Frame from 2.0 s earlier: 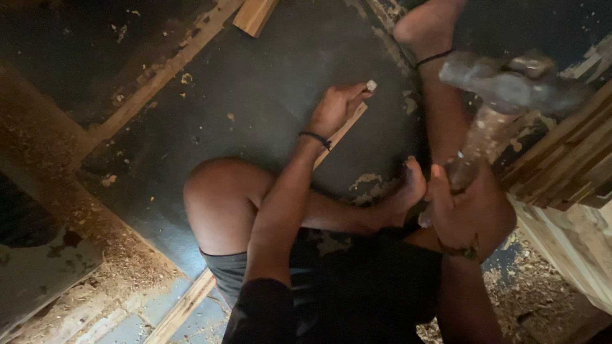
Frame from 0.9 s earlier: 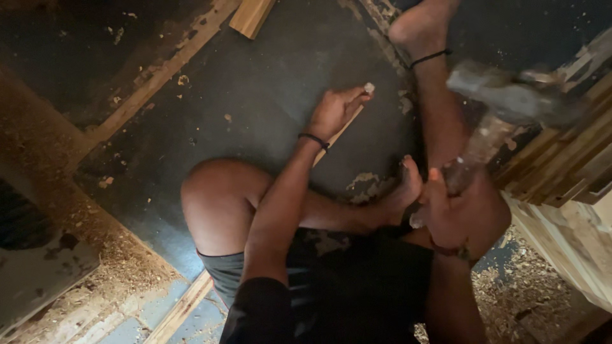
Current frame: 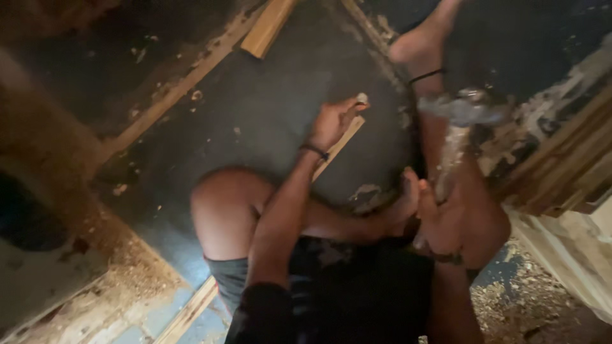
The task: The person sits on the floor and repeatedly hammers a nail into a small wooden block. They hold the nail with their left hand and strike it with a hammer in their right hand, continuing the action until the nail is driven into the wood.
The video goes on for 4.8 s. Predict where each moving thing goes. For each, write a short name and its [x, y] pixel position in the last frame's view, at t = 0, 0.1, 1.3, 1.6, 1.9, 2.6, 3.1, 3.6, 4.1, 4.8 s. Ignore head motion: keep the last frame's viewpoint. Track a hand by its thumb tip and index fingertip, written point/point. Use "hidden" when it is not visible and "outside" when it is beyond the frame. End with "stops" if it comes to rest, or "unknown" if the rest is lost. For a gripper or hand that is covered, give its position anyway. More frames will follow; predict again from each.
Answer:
hammer with wooden handle: [456, 143] [466, 144] [462, 154] [514, 159] [406, 141] [496, 168] [443, 139] [475, 155] [536, 170] [420, 139]
nail-like metal chisel: [360, 101] [367, 106] [366, 111] [371, 111] [363, 113] [366, 109] [369, 106] [353, 104] [359, 108] [353, 103]
right hand: [420, 183]/[427, 180] [426, 181]/[435, 177] [420, 183]/[429, 176] [439, 179]/[450, 183] [397, 174]/[409, 172] [433, 185]/[441, 180] [417, 177]/[425, 176] [425, 181]/[431, 184] [454, 175]/[457, 174] [400, 173]/[408, 169]

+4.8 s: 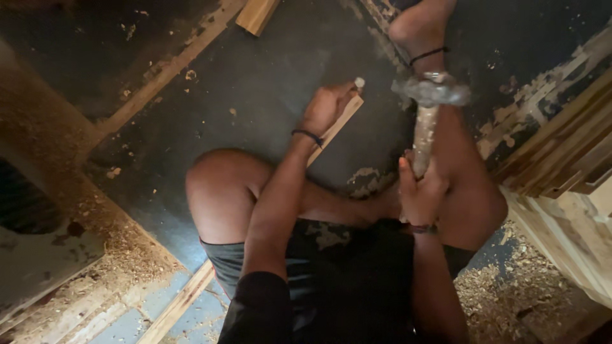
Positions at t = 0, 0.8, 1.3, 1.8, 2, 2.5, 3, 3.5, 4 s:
hammer with wooden handle: [426, 124] [472, 126] [442, 123] [563, 186] [474, 147] [470, 134] [566, 220] [544, 166] [420, 137]
nail-like metal chisel: [357, 86] [365, 95] [363, 89] [369, 96] [369, 100] [364, 96] [369, 97] [371, 100] [351, 83]
left hand: [353, 94]/[357, 88] [358, 100]/[364, 92] [359, 98]/[363, 91] [360, 102]/[366, 100] [361, 102]/[370, 92] [361, 104]/[364, 96] [356, 104]/[367, 95] [357, 107]/[370, 94] [352, 91]/[357, 88]
right hand: [404, 160]/[412, 155] [425, 162]/[446, 149] [415, 162]/[420, 161] [474, 176]/[473, 170] [419, 156]/[436, 162] [426, 166]/[443, 157] [520, 203]/[528, 189] [467, 170]/[453, 181] [399, 170]/[412, 170]

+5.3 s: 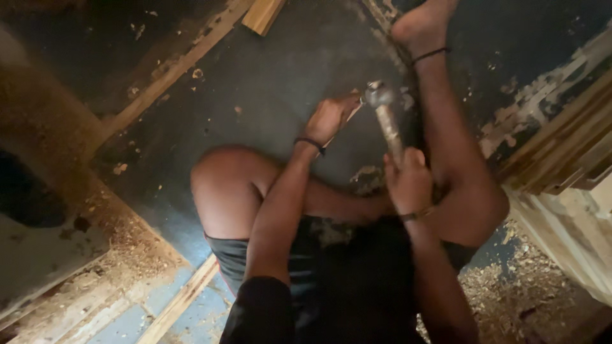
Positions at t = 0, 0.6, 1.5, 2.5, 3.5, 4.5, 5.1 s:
hammer with wooden handle: [388, 126] [465, 143] [419, 133] [523, 161] [393, 128] [474, 131] [402, 127]
right hand: [385, 157]/[400, 154] [420, 172]/[437, 159] [400, 170]/[417, 161] [453, 169]/[451, 177] [389, 159]/[407, 152] [424, 168]/[432, 167] [392, 163]/[408, 150]

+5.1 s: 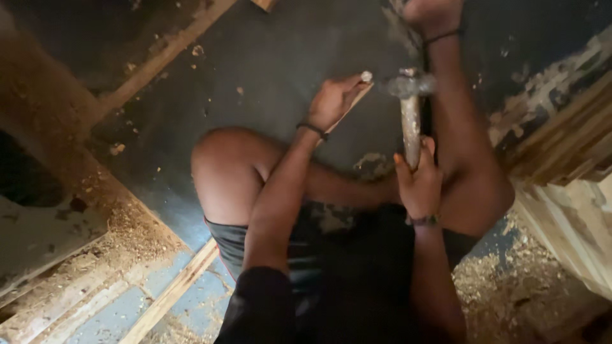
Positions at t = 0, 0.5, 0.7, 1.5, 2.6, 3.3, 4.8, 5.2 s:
hammer with wooden handle: [410, 117] [458, 122] [484, 127] [469, 130] [473, 121] [437, 124] [409, 127] [435, 127]
right hand: [398, 153]/[415, 141] [415, 159]/[428, 141] [426, 154]/[432, 152] [421, 162]/[427, 156] [425, 160]/[443, 148] [407, 154]/[428, 150] [393, 162]/[417, 139] [403, 164]/[408, 156]

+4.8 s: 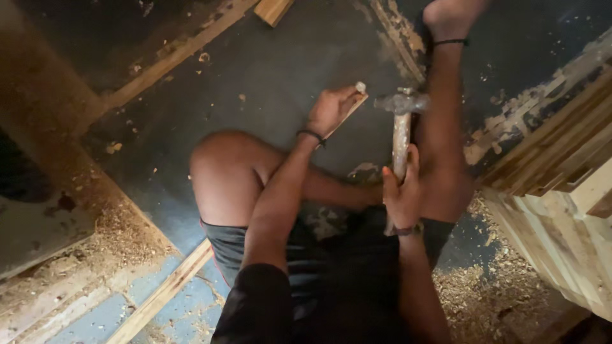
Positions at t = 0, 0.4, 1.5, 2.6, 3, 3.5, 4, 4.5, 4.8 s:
hammer with wooden handle: [402, 136] [426, 136] [447, 138] [443, 148] [432, 142] [414, 139] [418, 148] [441, 142] [449, 137]
nail-like metal chisel: [359, 89] [360, 94] [356, 103] [355, 100] [357, 100] [352, 102] [361, 106] [353, 94] [356, 98]
left hand: [356, 99]/[360, 91] [357, 101]/[359, 93] [347, 108]/[356, 100] [353, 106]/[355, 97] [345, 107]/[356, 95] [349, 108]/[352, 99] [355, 110]/[359, 102] [353, 100]/[354, 90] [356, 104]/[354, 98]
right hand: [387, 167]/[409, 147] [397, 169]/[401, 163] [408, 175]/[409, 172] [406, 178]/[405, 181] [400, 163]/[414, 146] [392, 171]/[410, 150] [393, 177]/[394, 184] [407, 171]/[406, 169] [408, 171]/[407, 158]

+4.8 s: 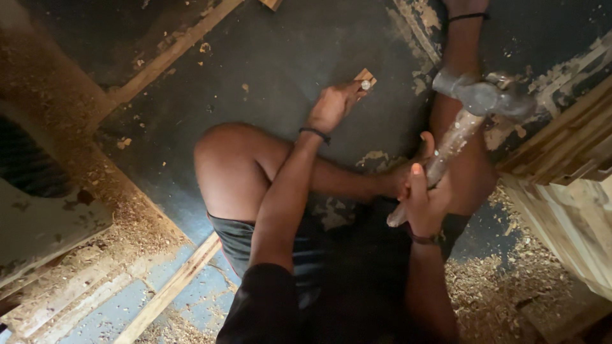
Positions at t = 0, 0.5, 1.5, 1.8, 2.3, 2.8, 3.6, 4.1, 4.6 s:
hammer with wooden handle: [462, 129] [465, 130] [500, 140] [410, 115] [413, 124] [471, 128] [489, 137] [376, 119] [426, 132]
nail-like metal chisel: [363, 87] [365, 89] [354, 81] [355, 83] [351, 82] [351, 84] [351, 85] [350, 91] [352, 82]
left hand: [363, 93]/[361, 87] [357, 94]/[363, 85] [353, 87]/[356, 77] [349, 89]/[355, 81] [353, 88]/[353, 80] [350, 89]/[351, 82] [350, 90]/[351, 83] [343, 101]/[354, 91] [354, 89]/[353, 82]
right hand: [416, 166]/[416, 152] [418, 163]/[424, 144] [434, 169]/[433, 168] [392, 150]/[413, 137] [394, 162]/[418, 141] [418, 158]/[417, 158] [431, 162]/[425, 169] [375, 152]/[390, 152] [398, 159]/[401, 154]

